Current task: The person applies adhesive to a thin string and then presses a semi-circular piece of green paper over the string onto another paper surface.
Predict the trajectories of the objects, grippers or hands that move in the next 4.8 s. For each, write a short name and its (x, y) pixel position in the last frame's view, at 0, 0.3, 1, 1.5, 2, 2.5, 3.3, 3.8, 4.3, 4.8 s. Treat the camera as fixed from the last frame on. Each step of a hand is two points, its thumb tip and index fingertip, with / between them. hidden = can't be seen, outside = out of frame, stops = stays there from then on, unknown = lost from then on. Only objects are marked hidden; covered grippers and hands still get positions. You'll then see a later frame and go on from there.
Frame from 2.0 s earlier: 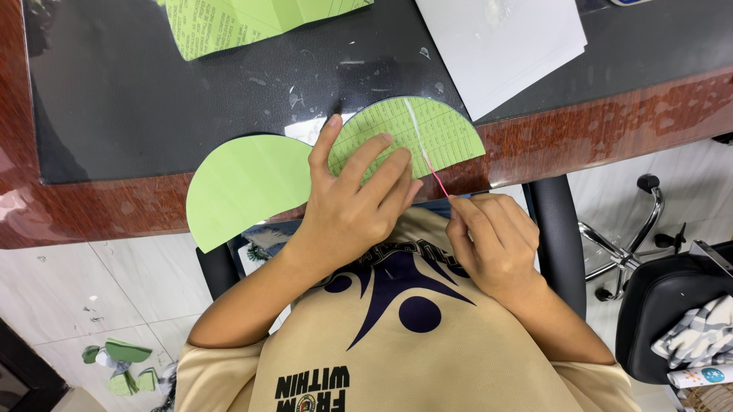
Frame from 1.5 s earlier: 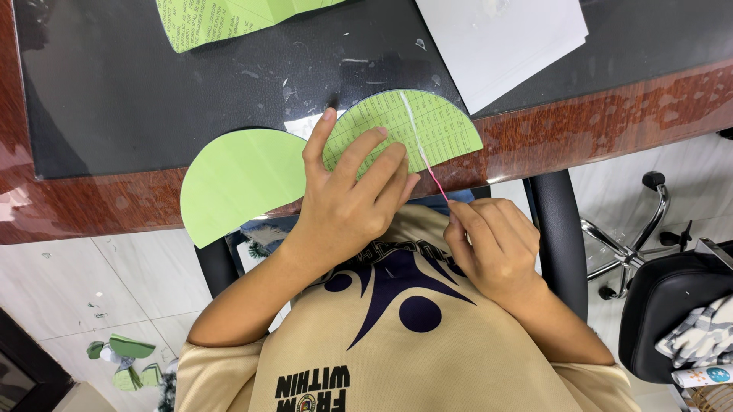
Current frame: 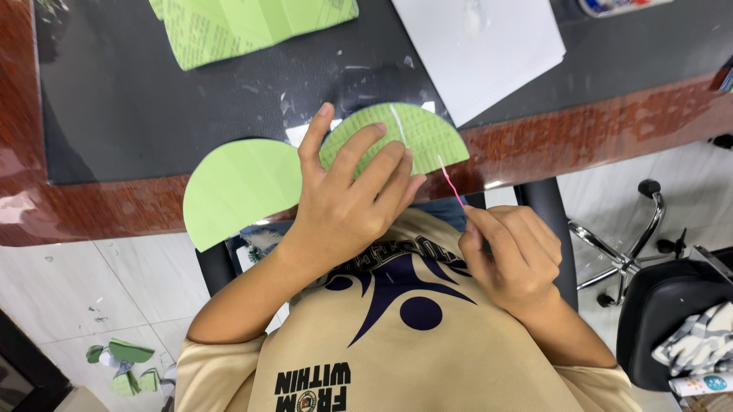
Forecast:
thin pink string: (456, 192) (479, 153) (479, 96) (487, 105) (437, 151) (385, 168) (372, 163) (374, 168) (373, 170) (379, 177)
left hand: (412, 175)/(403, 162) (428, 156)/(417, 138) (451, 174)/(423, 110) (378, 150)/(390, 110) (347, 187)/(336, 147) (369, 203)/(346, 152) (366, 203)/(338, 161) (359, 200)/(336, 159) (362, 198)/(338, 164) (364, 196)/(339, 166)
right hand: (475, 215)/(472, 207) (494, 172)/(494, 164) (493, 118)/(493, 105) (505, 129)/(504, 117) (458, 172)/(452, 163) (405, 190)/(399, 179) (390, 187)/(382, 175) (391, 191)/(382, 182) (388, 194)/(381, 183) (396, 204)/(391, 195)

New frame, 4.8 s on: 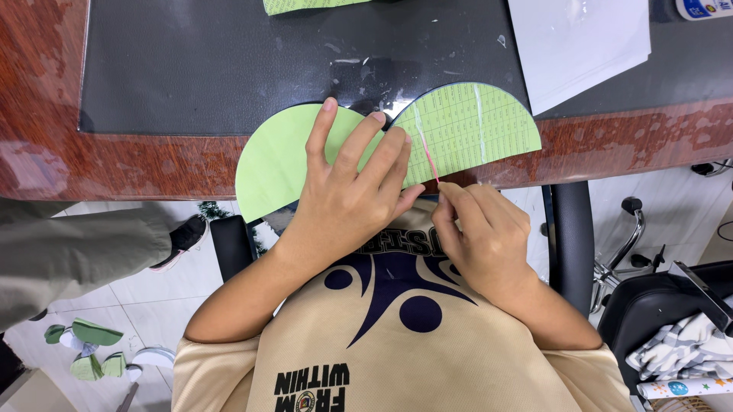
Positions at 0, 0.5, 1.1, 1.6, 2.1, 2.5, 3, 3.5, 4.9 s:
thin pink string: (433, 167) (435, 175) (434, 183) (436, 191) (483, 178) (543, 136) (556, 85) (546, 94) (447, 180)
left hand: (414, 185)/(394, 151) (414, 184)/(394, 157) (412, 182)/(389, 165) (406, 182)/(389, 172) (428, 178)/(417, 150) (477, 152)/(472, 115) (516, 165)/(514, 81) (509, 160)/(496, 88) (414, 186)/(403, 141)
right hand: (445, 196)/(445, 186) (446, 200)/(447, 187) (445, 208)/(444, 199) (447, 222)/(447, 211) (496, 204)/(499, 191) (557, 161)/(559, 146) (563, 120)/(570, 103) (555, 120)/(564, 106) (464, 203)/(460, 194)

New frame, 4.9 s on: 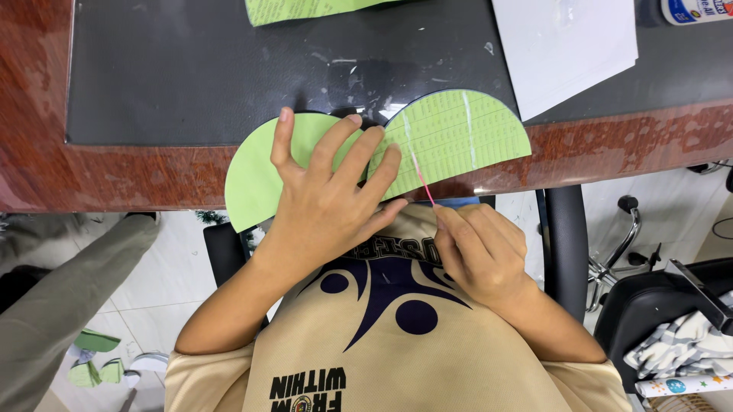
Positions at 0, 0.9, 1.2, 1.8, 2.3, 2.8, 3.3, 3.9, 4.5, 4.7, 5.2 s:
thin pink string: (428, 192) (426, 200) (433, 212) (427, 199) (430, 208) (428, 200) (429, 193) (426, 178) (421, 165) (420, 160) (423, 155)
left hand: (398, 198)/(386, 156) (395, 193)/(380, 162) (396, 193)/(380, 164) (393, 192)/(379, 165) (388, 191)/(379, 165) (396, 187)/(382, 183) (394, 188)/(385, 178) (400, 186)/(384, 176) (403, 189)/(387, 172) (403, 192)/(388, 162) (404, 197)/(387, 159)
right hand: (445, 213)/(440, 205) (441, 226)/(437, 218) (447, 237)/(444, 225) (440, 221)/(436, 213) (442, 233)/(439, 222) (443, 223)/(439, 214) (443, 214)/(438, 205) (440, 201)/(438, 191) (434, 193)/(431, 178) (434, 191)/(431, 176) (436, 183)/(433, 170)

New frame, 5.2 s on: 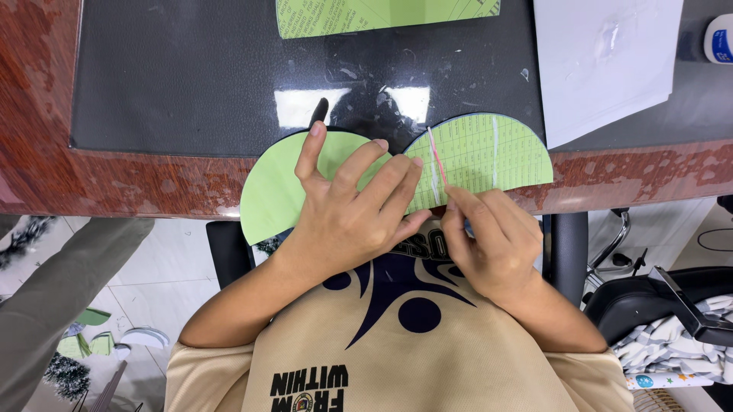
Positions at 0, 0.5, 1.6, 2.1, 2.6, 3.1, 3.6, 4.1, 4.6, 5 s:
thin pink string: (442, 171) (446, 194) (455, 224) (493, 214) (504, 167) (500, 158) (497, 171) (500, 195) (498, 207) (502, 221)
left hand: (419, 210)/(406, 171) (420, 208)/(404, 170) (418, 199)/(410, 183) (423, 203)/(414, 193) (442, 168)/(446, 138) (448, 163)/(448, 127) (446, 164)/(447, 128) (442, 166)/(447, 130) (448, 177)/(450, 132) (448, 178)/(450, 131)
right hand: (453, 199)/(453, 187) (454, 222)/(453, 209) (458, 245)/(458, 235) (494, 232)/(495, 224) (501, 184)/(502, 173) (495, 179)/(496, 167) (491, 193)/(493, 180) (487, 212)/(490, 202) (486, 225)/(490, 215) (489, 235)/(491, 227)

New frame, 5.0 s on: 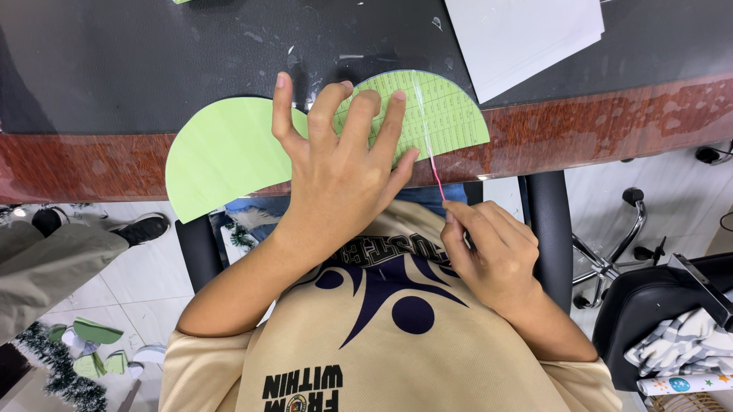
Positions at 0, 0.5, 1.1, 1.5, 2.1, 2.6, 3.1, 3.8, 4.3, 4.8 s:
thin pink string: (440, 188) (467, 193) (529, 98) (540, 43) (539, 42) (540, 15) stops
plain green paper semicircle: (231, 152) (231, 152) (231, 152) (231, 152) (231, 152) (231, 152) (231, 152) (244, 124) (217, 138) (277, 106)
left hand: (400, 157)/(391, 108) (402, 155)/(392, 118) (424, 117)/(442, 92) (453, 94)/(478, 62) (447, 113)/(455, 75) (358, 120)/(350, 76) (299, 136)/(279, 81) (294, 166)/(254, 88) (237, 139)/(194, 71) (263, 113)/(222, 55)
right hand: (452, 212)/(449, 202) (481, 215)/(476, 203) (530, 119)/(543, 113) (543, 73)/(548, 79) (505, 96)/(526, 77) (396, 118)/(397, 69) (340, 138)/(327, 88) (320, 164)/(299, 103) (334, 119)/(328, 109) (393, 105)/(409, 62)

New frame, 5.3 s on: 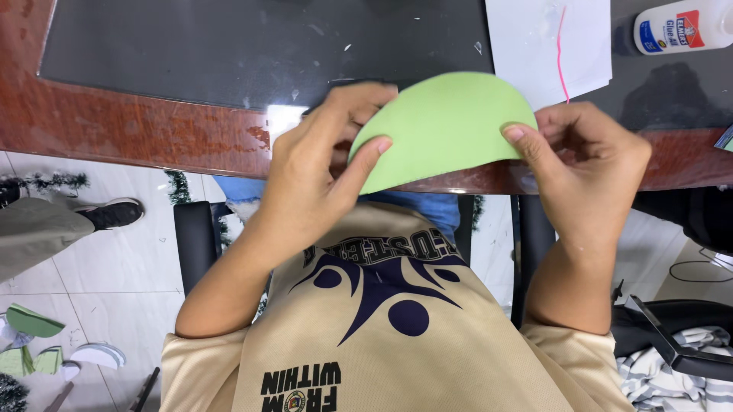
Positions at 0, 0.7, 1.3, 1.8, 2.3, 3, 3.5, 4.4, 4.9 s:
plain green paper semicircle: (444, 128) (432, 170) (406, 118) (410, 124) (405, 127) (402, 125) (404, 125) (395, 125) (388, 127)
printed green paper semicircle stack: (418, 132) (418, 132) (409, 165) (408, 168) hidden hidden hidden hidden hidden
left hand: (386, 140)/(387, 92) (380, 191)/(385, 175) (345, 125)/(352, 103) (353, 134)/(357, 109) (351, 137)/(355, 113) (348, 136)/(352, 113) (349, 137)/(352, 114) (340, 135)/(340, 112) (338, 134)/(343, 117)
right hand: (515, 128)/(528, 126) (490, 167)/(506, 166) (482, 141)/(487, 134) (476, 154)/(478, 146) (468, 157)/(479, 150) (467, 156)/(477, 147) (466, 159)/(478, 147) (474, 155)/(485, 145) (477, 154)/(488, 144)

